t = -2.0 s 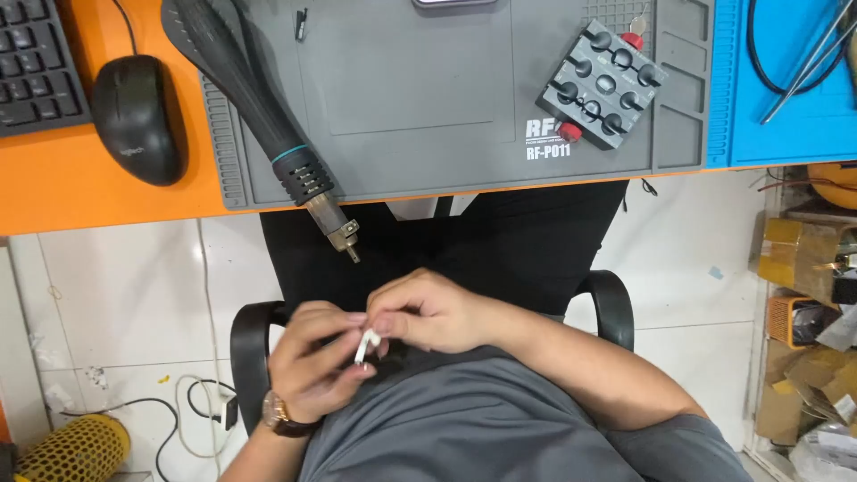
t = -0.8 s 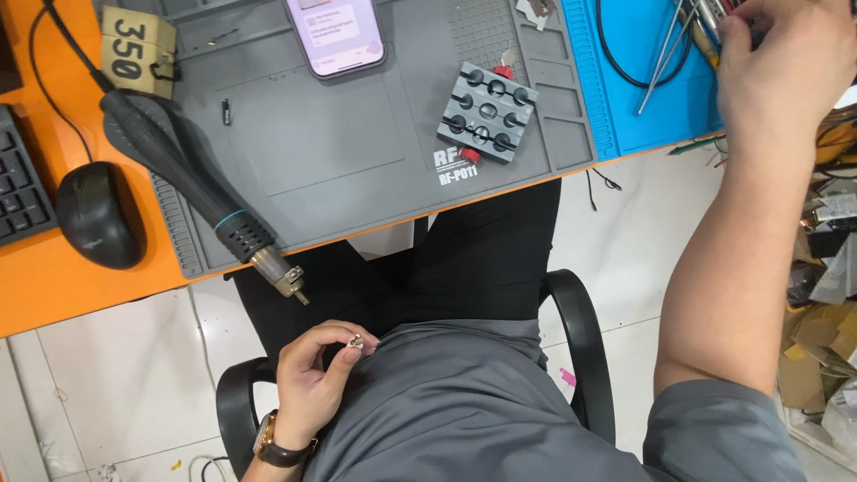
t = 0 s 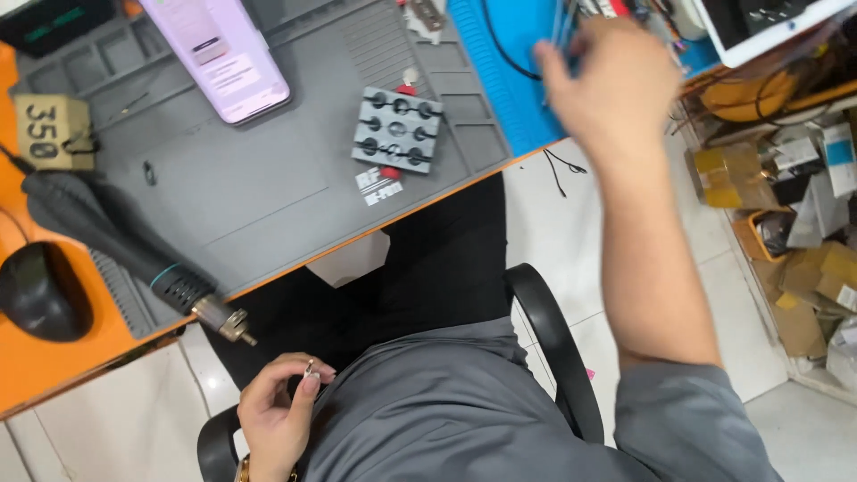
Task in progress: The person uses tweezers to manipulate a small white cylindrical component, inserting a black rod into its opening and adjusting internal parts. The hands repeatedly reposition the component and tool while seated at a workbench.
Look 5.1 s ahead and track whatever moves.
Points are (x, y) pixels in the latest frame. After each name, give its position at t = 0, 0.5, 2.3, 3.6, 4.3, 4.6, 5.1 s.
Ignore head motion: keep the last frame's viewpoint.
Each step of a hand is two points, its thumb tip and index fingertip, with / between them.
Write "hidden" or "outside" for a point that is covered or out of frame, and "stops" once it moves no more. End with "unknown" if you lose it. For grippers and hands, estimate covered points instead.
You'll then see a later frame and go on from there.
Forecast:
white earbud with open stem: (311, 371) (291, 400) (318, 379) (309, 376) (297, 362) (300, 370) (294, 365)
silver tweezers: hidden hidden hidden (579, 178) (445, 252) (447, 254) (435, 254)
thin metal rod tools: (562, 33) (701, 18) hidden hidden hidden hidden hidden
left hand: (313, 375)/(315, 374) (282, 401)/(301, 392) (312, 395)/(305, 387) (308, 392)/(296, 392) (293, 380)/(284, 378) stops
right hand: (558, 42)/(583, 54) (684, 16)/(683, 13) outside (603, 175)/(575, 161) (420, 263)/(440, 254) (415, 255)/(434, 257) (404, 256)/(425, 255)

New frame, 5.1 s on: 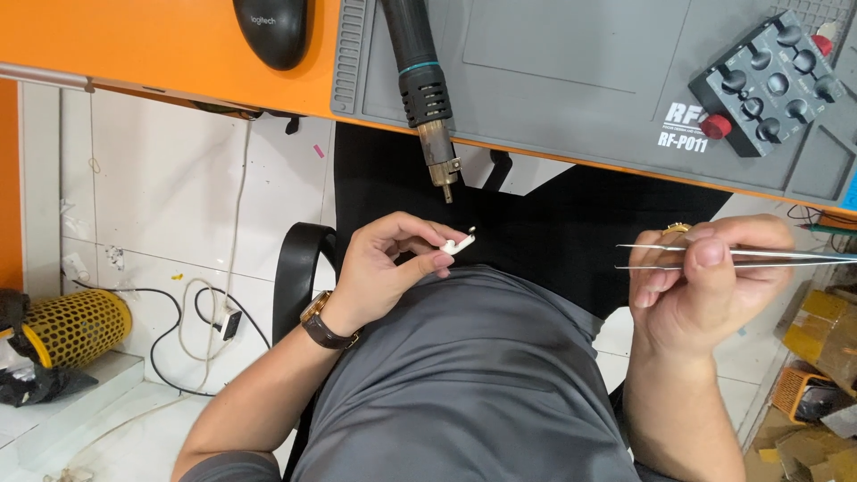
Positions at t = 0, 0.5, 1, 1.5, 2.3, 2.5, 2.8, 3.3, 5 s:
white earbud with open stem: (458, 245) (447, 234) (461, 250) (449, 232) (444, 219) (448, 221) (461, 237) (459, 238) (462, 251)
silver tweezers: (743, 257) (722, 254) (705, 259) (701, 257) (693, 252) (694, 256) (692, 253) (692, 256) hidden
left hand: (448, 258)/(438, 248) (428, 230)/(433, 229) (440, 255)/(441, 261) (434, 248)/(435, 240) (423, 218)/(430, 226) (425, 220)/(433, 226) (442, 240)/(443, 236) (429, 243)/(441, 242) (459, 268)/(455, 246)
right hand: (708, 235)/(708, 245) (683, 253)/(665, 242) (649, 250)/(647, 243) (646, 246)/(643, 244) (642, 242)/(637, 242) (642, 247)/(637, 244) (641, 244)/(636, 244) (639, 247)/(633, 246) outside/(851, 234)

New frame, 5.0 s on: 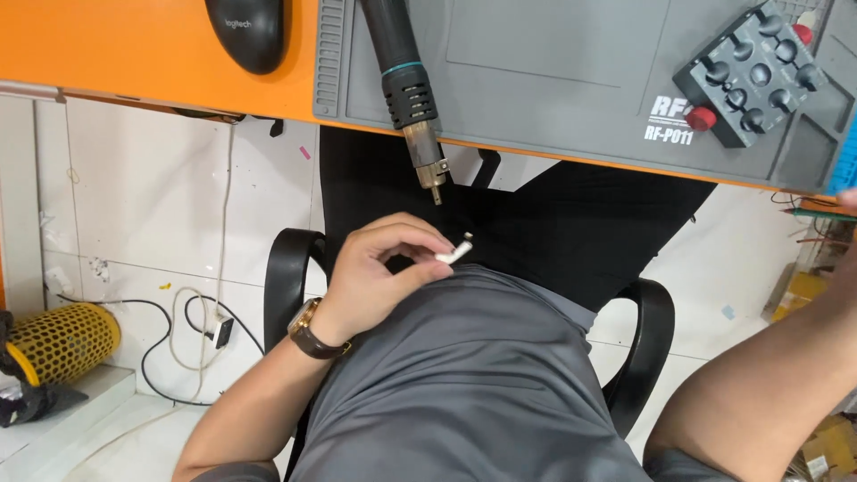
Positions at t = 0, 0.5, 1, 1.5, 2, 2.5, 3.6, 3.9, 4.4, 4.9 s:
white earbud with open stem: (457, 252) (444, 253) (436, 265) (447, 270) (445, 262) (464, 280) (416, 247) (439, 250) (439, 258) (437, 257)
silver tweezers: hidden outside outside outside outside outside (834, 237) (850, 242) outside outside
left hand: (454, 269)/(449, 247) (439, 261)/(426, 262) (426, 271)/(411, 272) (439, 275)/(425, 279) (437, 268)/(422, 273) (454, 286)/(443, 288) (404, 253)/(386, 253) (431, 260)/(410, 264) stops
right hand: outside/(836, 221) outside (831, 212)/outside (816, 225)/(855, 227) (845, 217)/(834, 213) outside (856, 247)/(836, 237) (850, 237)/(844, 241) (856, 230)/outside (835, 240)/(810, 238)

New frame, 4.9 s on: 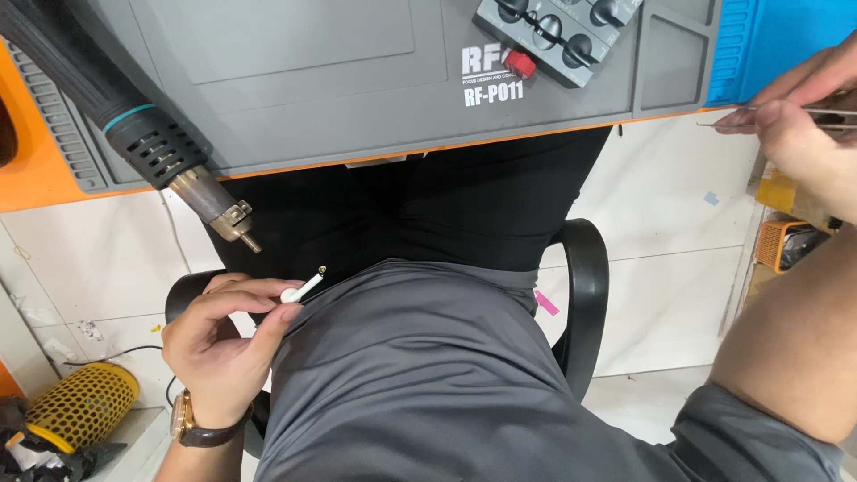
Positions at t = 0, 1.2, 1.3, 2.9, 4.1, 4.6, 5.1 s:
white earbud with open stem: (303, 288) (303, 287) (303, 287) (312, 279) (348, 299) (353, 300) (351, 306)
silver tweezers: (810, 120) (808, 153) (808, 160) hidden (807, 132) (819, 168) (819, 174)
left hand: (296, 299)/(266, 311) (296, 301)/(263, 312) (297, 301)/(261, 312) (310, 293)/(302, 271) (350, 307)/(366, 293) (356, 309)/(372, 296) (357, 313)/(370, 301)
right hand: (774, 117)/(750, 119) (725, 109)/(757, 121) (723, 109)/(755, 123) unknown

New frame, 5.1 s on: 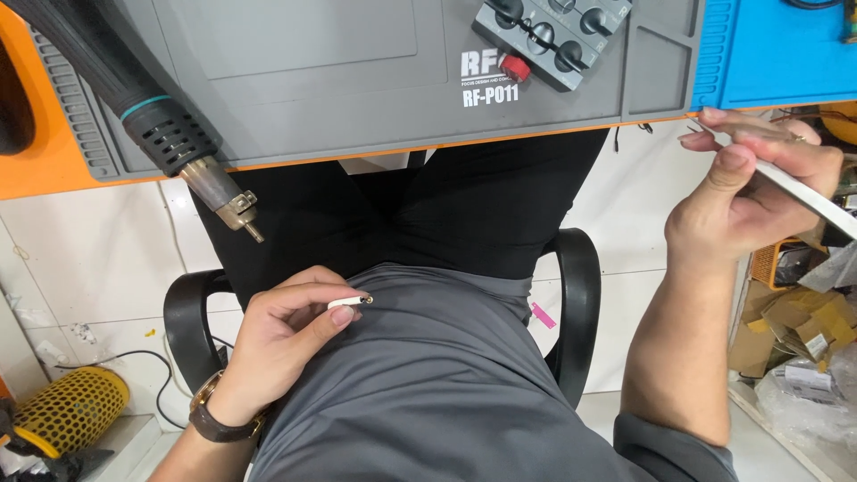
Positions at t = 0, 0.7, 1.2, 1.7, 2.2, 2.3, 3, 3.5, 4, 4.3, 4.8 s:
white earbud with open stem: (347, 303) (345, 307) (345, 301) (315, 270) (300, 267) (296, 271) (280, 253) (286, 263) (292, 257) (297, 258) (308, 314)
silver tweezers: (787, 182) (787, 194) (800, 200) (658, 181) (609, 188) (596, 192) (602, 199) (600, 207) (587, 204) (587, 205) (546, 244)
left hand: (352, 310)/(365, 299) (350, 315)/(364, 301) (348, 305)/(362, 295) (307, 278)/(320, 262) (305, 283)/(264, 277) (304, 282)/(246, 295) (267, 258)/(259, 278) (290, 280)/(236, 296) (273, 261)/(243, 283) (272, 259)/(251, 279) (311, 316)/(334, 315)
right hand: (743, 143)/(755, 146) (739, 135)/(748, 142) (832, 190)/(789, 186) (690, 190)/(671, 198) (632, 177)/(619, 178) (619, 182)/(609, 181) (575, 192)/(581, 188) (561, 200)/(568, 200) (547, 199)/(556, 196) (545, 201)/(555, 197) (481, 255)/(494, 239)

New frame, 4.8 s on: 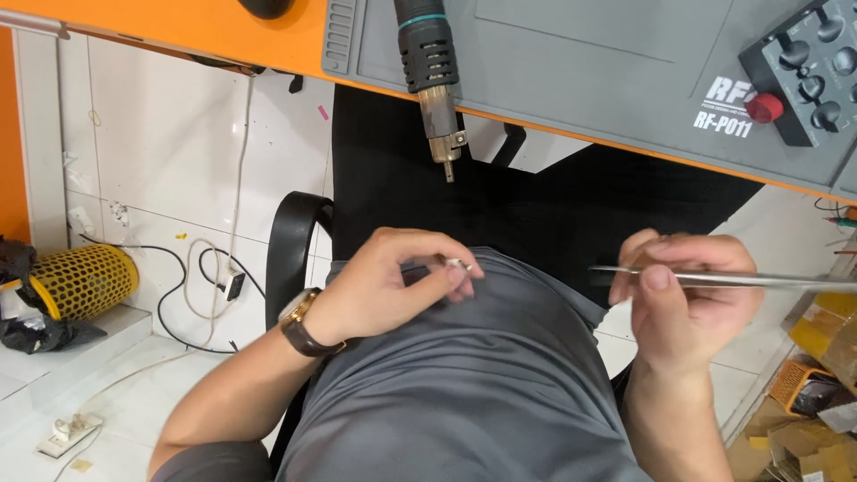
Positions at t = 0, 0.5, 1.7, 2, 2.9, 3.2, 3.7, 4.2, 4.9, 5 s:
white earbud with open stem: (457, 265) (537, 340) (524, 347) (524, 348) (523, 347) (519, 329) (516, 320) (507, 362) (536, 391) (538, 405)
silver tweezers: (730, 280) (722, 433) (608, 429) (608, 431) (608, 429) (631, 410) (647, 391) (684, 444) (684, 423) (680, 451)
left hand: (460, 267)/(479, 275) (528, 352)/(542, 332) (525, 360)/(528, 338) (524, 360)/(526, 341) (525, 362)/(524, 340) (522, 339)/(517, 326) (503, 317)/(512, 315) (509, 369)/(538, 354) (531, 382)/(554, 399) (537, 394)/(555, 406)
right hand: (651, 268)/(660, 259) (695, 433)/(685, 413) (590, 405)/(598, 391) (591, 407)/(593, 392) (578, 392)/(574, 421) (563, 370)/(560, 357) (545, 344)/(569, 348) (657, 426)/(682, 421) (648, 417)/(675, 394) (633, 444)/(661, 427)

